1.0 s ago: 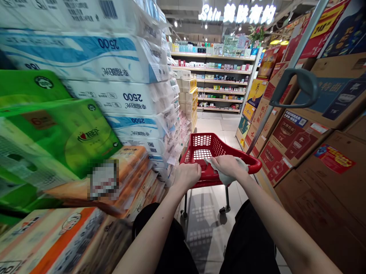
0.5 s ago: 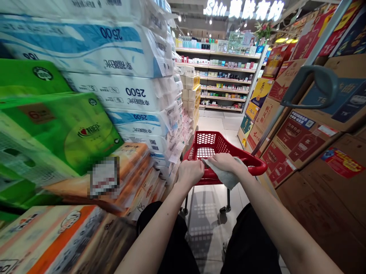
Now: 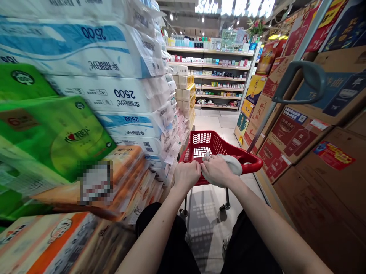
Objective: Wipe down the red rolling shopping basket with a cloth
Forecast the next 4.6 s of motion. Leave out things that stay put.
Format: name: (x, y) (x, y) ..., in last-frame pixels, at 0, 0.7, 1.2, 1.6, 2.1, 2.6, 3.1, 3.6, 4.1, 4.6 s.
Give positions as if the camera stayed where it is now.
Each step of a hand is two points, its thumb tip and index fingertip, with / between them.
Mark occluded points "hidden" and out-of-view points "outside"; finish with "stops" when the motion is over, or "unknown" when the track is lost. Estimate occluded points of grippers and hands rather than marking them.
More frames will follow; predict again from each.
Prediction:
red rolling shopping basket: (212, 152) (213, 152) (212, 150) (212, 149) (216, 148) stops
pale grey cleaning cloth: (230, 164) (235, 169) (231, 167) (222, 160) (218, 163) (222, 162) (220, 168) (201, 166) (203, 168) (206, 172)
left hand: (198, 163)/(194, 169) (201, 162)/(197, 169) (189, 156)/(192, 160) (185, 153)/(188, 156) (190, 153)/(192, 155) (190, 149)/(195, 150) (210, 164)/(209, 155) (192, 161)/(193, 159) (201, 172)/(200, 160) (205, 161)/(198, 168)
right hand: (203, 165)/(207, 169) (219, 154)/(222, 163) (211, 155)/(216, 161) (203, 165)/(201, 164) (208, 174)/(201, 162) (201, 166)/(202, 163) (213, 156)/(207, 147) (223, 150)/(218, 157) (225, 150)/(223, 160) (218, 150)/(223, 161)

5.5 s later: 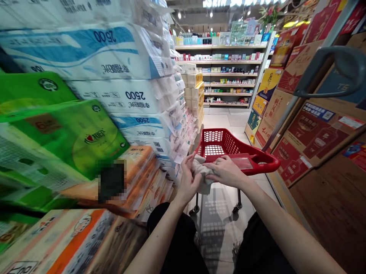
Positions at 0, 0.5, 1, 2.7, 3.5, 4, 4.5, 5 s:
red rolling shopping basket: (226, 151) (224, 151) (224, 150) (236, 147) (238, 148) (236, 149) (235, 149) (240, 145)
pale grey cleaning cloth: (202, 173) (197, 173) (198, 173) (212, 156) (223, 158) (227, 168) (237, 179) (239, 162)
left hand: (196, 174)/(194, 158) (142, 171)/(136, 171) (181, 171)/(179, 162) (211, 153)/(212, 147) (218, 159)/(223, 160) (241, 182)/(242, 170) (235, 165)/(231, 172) (238, 147)/(240, 147)
right hand: (209, 177)/(205, 164) (209, 175)/(206, 167) (211, 175)/(207, 166) (240, 156)/(239, 161) (249, 157)/(245, 161) (252, 155)/(248, 161) (257, 156)/(251, 162) (262, 159)/(255, 164)

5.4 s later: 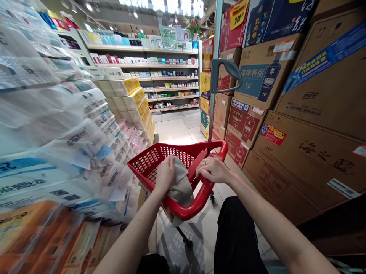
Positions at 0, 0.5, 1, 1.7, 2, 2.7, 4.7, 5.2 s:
red rolling shopping basket: (178, 161) (178, 159) (175, 163) (172, 168) (169, 173) (171, 166) (163, 182) (164, 180)
pale grey cleaning cloth: (181, 184) (185, 186) (194, 179) (195, 176) (192, 176) (183, 175) hidden (158, 214)
left hand: (172, 156)/(175, 158) (186, 170)/(183, 160) (198, 163)/(193, 166) (200, 161)/(198, 163) unknown
right hand: (202, 170)/(198, 178) (200, 170)/(197, 176) (202, 170)/(199, 177) (202, 161)/(200, 153) (205, 159)/(211, 148) (207, 153)/(210, 145) (179, 185)/(191, 192) (176, 187)/(190, 192)

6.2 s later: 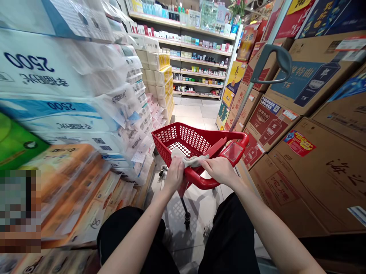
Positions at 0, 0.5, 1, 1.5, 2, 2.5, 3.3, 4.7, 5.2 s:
red rolling shopping basket: (192, 146) (192, 149) (193, 147) (192, 146) (195, 149) (195, 151) stops
pale grey cleaning cloth: (188, 160) (193, 163) (194, 160) (198, 159) (205, 162) (178, 159) (203, 168) (183, 164) (178, 164)
left hand: (183, 163)/(188, 160) (191, 166)/(196, 163) (190, 164)/(196, 158) (199, 163)/(200, 161) (205, 164)/(205, 162) (183, 163)/(184, 160) (202, 169)/(201, 167) (188, 167)/(188, 166) (183, 167)/(182, 167)
right hand: (201, 161)/(206, 168) (214, 159)/(216, 168) (220, 153)/(220, 161) (222, 153)/(226, 159) (219, 162)/(223, 166) (223, 165)/(226, 170) (220, 162)/(224, 168) (226, 160)/(230, 165) (230, 156)/(234, 160)

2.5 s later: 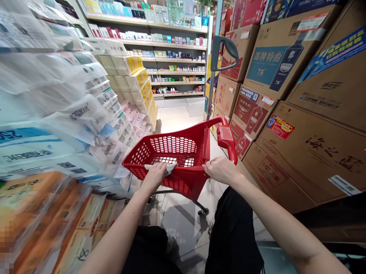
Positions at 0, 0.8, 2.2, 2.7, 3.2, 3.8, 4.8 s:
pale grey cleaning cloth: (164, 167) (190, 171) (169, 172) (164, 172) (163, 174) (178, 172) (163, 177)
left hand: (169, 170)/(170, 167) (189, 173)/(188, 171) (175, 174)/(175, 173) (170, 175)/(169, 175) (167, 176)/(166, 175) (184, 174)/(181, 172) (177, 187)/(175, 176)
right hand: (207, 166)/(212, 170) (204, 164)/(211, 167) (210, 160)/(216, 164) (214, 155)/(220, 158) (198, 165)/(204, 163) (198, 166)/(203, 164) (193, 170)/(199, 169)

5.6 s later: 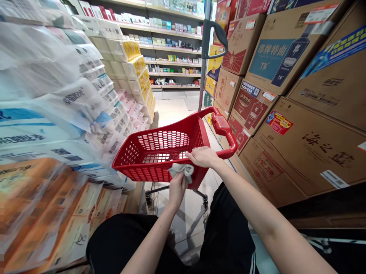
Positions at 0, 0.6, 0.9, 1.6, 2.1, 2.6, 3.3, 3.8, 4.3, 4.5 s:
red rolling shopping basket: (169, 152) (169, 152) (169, 152) (172, 151) (170, 150) (169, 149) (171, 147) (170, 149) (171, 148) (170, 145)
pale grey cleaning cloth: (182, 171) (181, 161) (173, 162) (155, 162) (169, 161) (167, 165) (177, 161) (191, 157) (191, 153) (192, 148)
left hand: (185, 176)/(188, 171) (179, 164)/(182, 156) (175, 165)/(176, 157) (159, 166)/(160, 161) (172, 165)/(174, 160) (179, 165)/(178, 160) (189, 160)/(189, 159) (204, 157)/(206, 155) (201, 149)/(199, 155) (195, 142)/(194, 146)
right hand: (186, 154)/(195, 158) (188, 155)/(195, 158) (189, 154)/(196, 157) (193, 156)/(198, 159) (193, 155)/(199, 159) (193, 154)/(198, 158) (216, 144)/(221, 151) (215, 144)/(219, 151) (218, 133)/(218, 124) (216, 132)/(218, 123)

